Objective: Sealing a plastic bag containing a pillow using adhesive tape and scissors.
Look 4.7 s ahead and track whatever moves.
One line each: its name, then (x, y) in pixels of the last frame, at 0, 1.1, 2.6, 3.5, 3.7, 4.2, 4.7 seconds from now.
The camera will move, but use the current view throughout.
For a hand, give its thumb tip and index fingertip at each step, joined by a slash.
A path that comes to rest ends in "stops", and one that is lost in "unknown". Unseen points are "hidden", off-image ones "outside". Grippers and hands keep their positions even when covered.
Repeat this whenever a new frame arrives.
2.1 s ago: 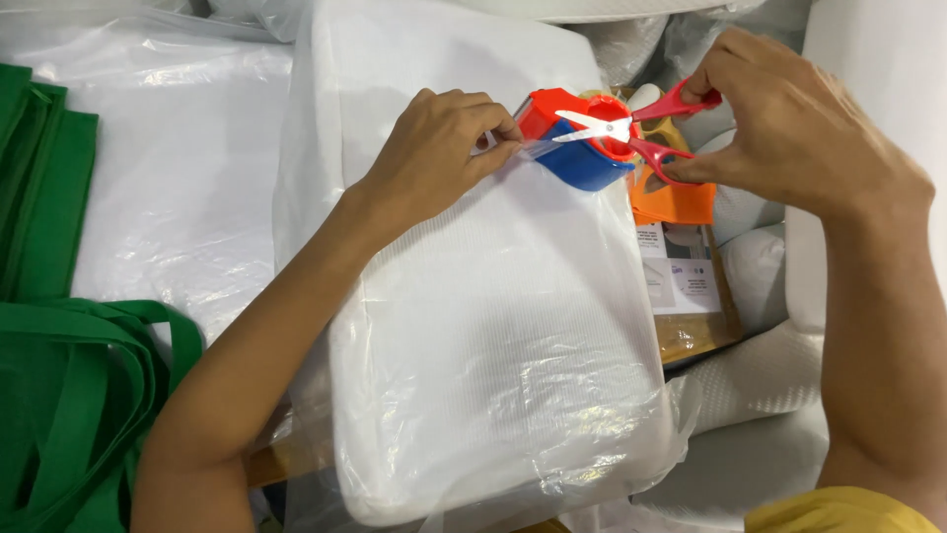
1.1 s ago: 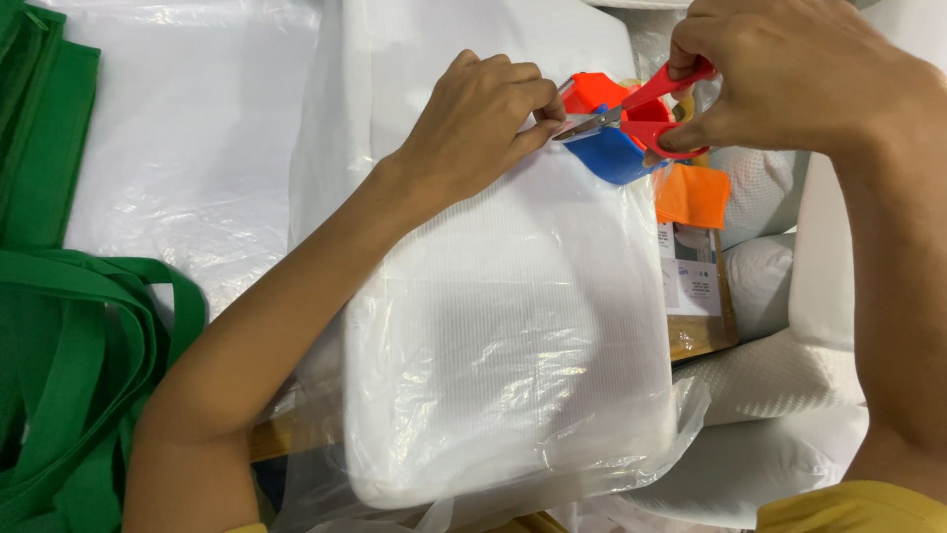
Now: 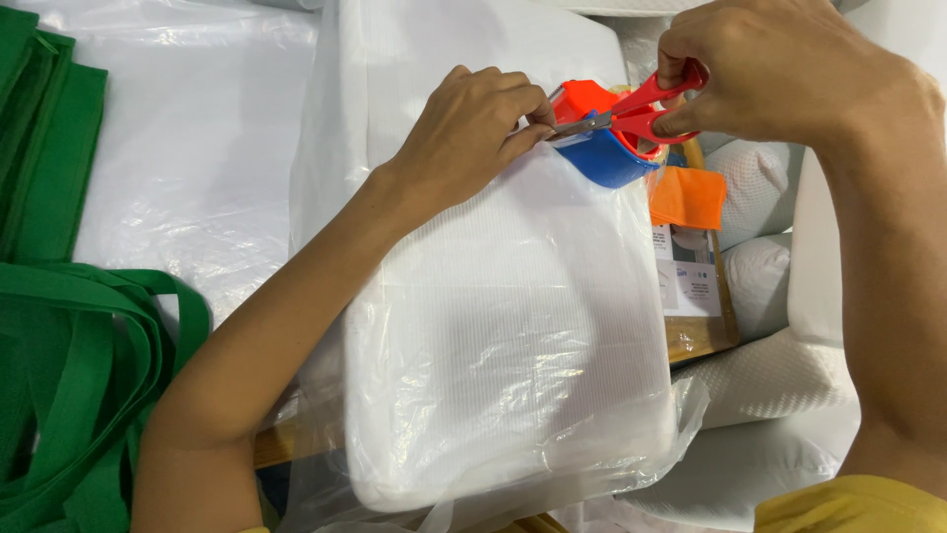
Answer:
red-handled scissors: (618, 120) (617, 124) (589, 129) (591, 130) (589, 146) (538, 272) (547, 282)
piece of clear tape: hidden hidden hidden hidden (534, 111) (554, 138) (628, 179)
left hand: (548, 130)/(542, 132) (540, 116)/(540, 123) (543, 123)/(542, 128) (539, 116)/(537, 126) (531, 100)/(531, 107) (567, 121)/(556, 110) (634, 180)/(625, 168)
right hand: (665, 132)/(686, 97) (654, 157)/(666, 82) (627, 150)/(641, 105) (633, 136)/(651, 113) (633, 168)/(648, 127) (566, 280)/(600, 268) (623, 202)/(633, 193)

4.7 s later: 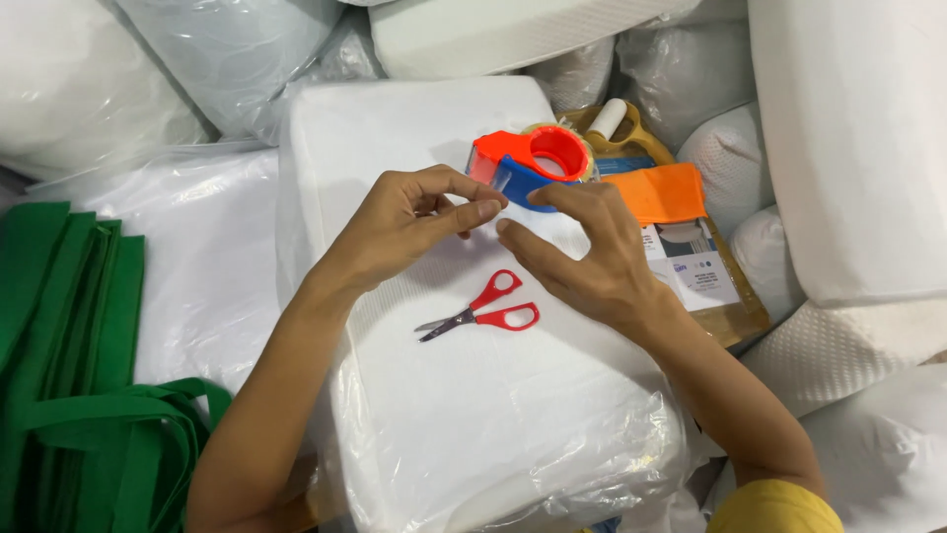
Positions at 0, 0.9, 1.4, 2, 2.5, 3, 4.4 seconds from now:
piece of clear tape: (500, 210) (496, 196) (495, 200) (508, 198) (495, 234) (510, 228) (671, 285)
left hand: (497, 211)/(501, 201) (490, 178)/(508, 208) (472, 162)/(480, 145) (500, 208)/(495, 212) (496, 252)/(484, 236) (506, 252)/(491, 217) (565, 181)/(544, 214)
right hand: (510, 229)/(502, 222) (503, 220)/(532, 156) (514, 218)/(513, 210) (528, 202)/(521, 170) (506, 239)/(500, 223) (525, 235)/(525, 224) (691, 281)/(706, 282)

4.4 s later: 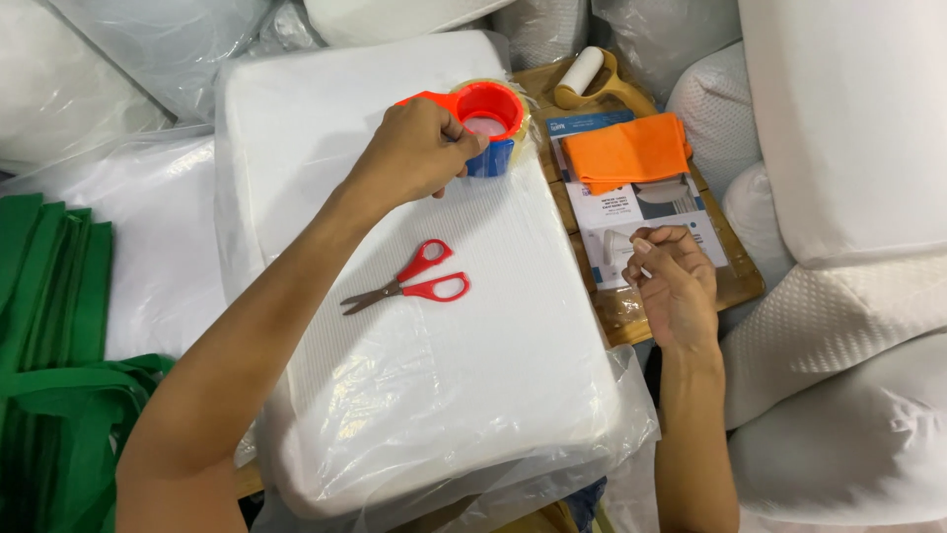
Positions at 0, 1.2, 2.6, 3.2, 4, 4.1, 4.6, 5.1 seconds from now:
red-handled scissors: (405, 284) (405, 284) (405, 284) (405, 284) (405, 284) (405, 284) (402, 282) (422, 274)
piece of clear tape: (620, 249) (596, 244) (603, 246) (599, 246) hidden hidden hidden hidden
left hand: (481, 139)/(457, 177) (487, 138)/(467, 180) (402, 151)/(383, 129) (396, 147)/(389, 143) (387, 166)/(384, 163) (388, 166)/(384, 162) (388, 169)/(391, 173) (395, 172)/(394, 167)
right hand: (641, 243)/(657, 244) (593, 244)/(607, 247) (619, 236)/(630, 245) (614, 234)/(623, 243) (463, 278)/(452, 265) (440, 276)/(419, 257) (419, 278)/(423, 270) (429, 268)/(427, 262)

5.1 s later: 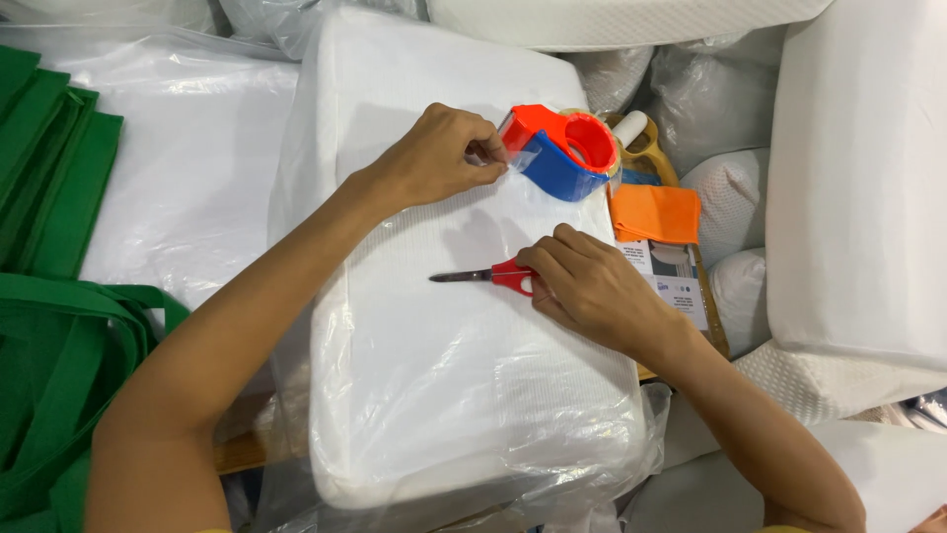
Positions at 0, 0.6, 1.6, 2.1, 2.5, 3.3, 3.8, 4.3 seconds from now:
red-handled scissors: (500, 275) (598, 144) (544, 134) stops
left hand: (505, 171)/(502, 166) (500, 159)/(499, 161) (493, 146)/(496, 161) (495, 147)/(495, 158) (496, 148)/(497, 157) (497, 151)/(494, 158) (490, 140)/(493, 157) (500, 140)/(494, 155)
right hand: (529, 274)/(526, 267) (624, 149)/(618, 118) (563, 146)/(561, 117) (572, 144)/(565, 111) (565, 146)/(567, 119) (569, 129)/(569, 114) (568, 149)/(551, 117) (572, 158)/(561, 114)

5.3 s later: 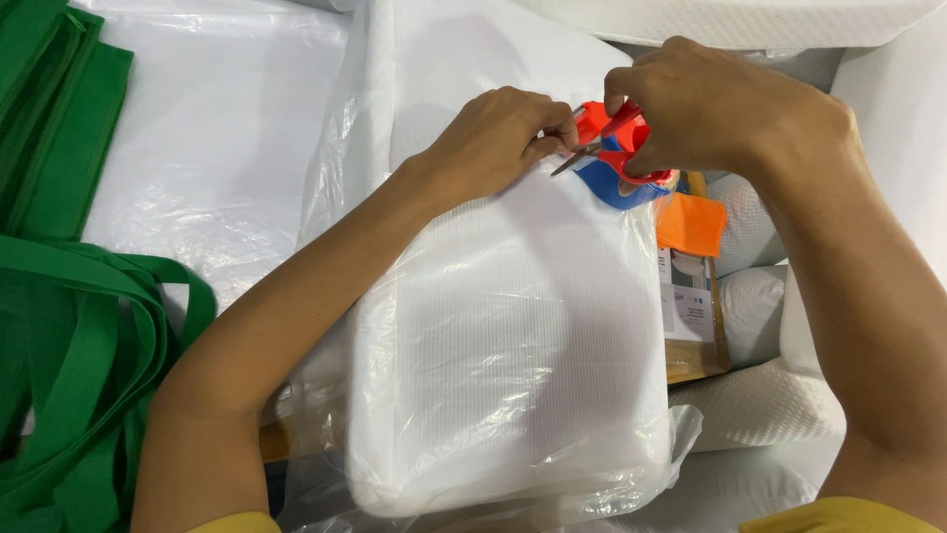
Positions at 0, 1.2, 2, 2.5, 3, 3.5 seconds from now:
red-handled scissors: (604, 147) (606, 142) (624, 161) (578, 286) (611, 319) (611, 319)
piece of clear tape: hidden hidden (572, 126) (618, 149) (681, 246) (688, 257)
left hand: (561, 141)/(563, 152) (559, 142)/(562, 150) (564, 118)/(574, 107) (601, 142)/(620, 144) (695, 242)/(690, 219) (693, 233)/(686, 246)
right hand: (645, 159)/(638, 143) (644, 145)/(625, 133) (652, 203)/(660, 165) (595, 318)/(621, 312) (654, 288)/(688, 268) (686, 261)/(694, 274)

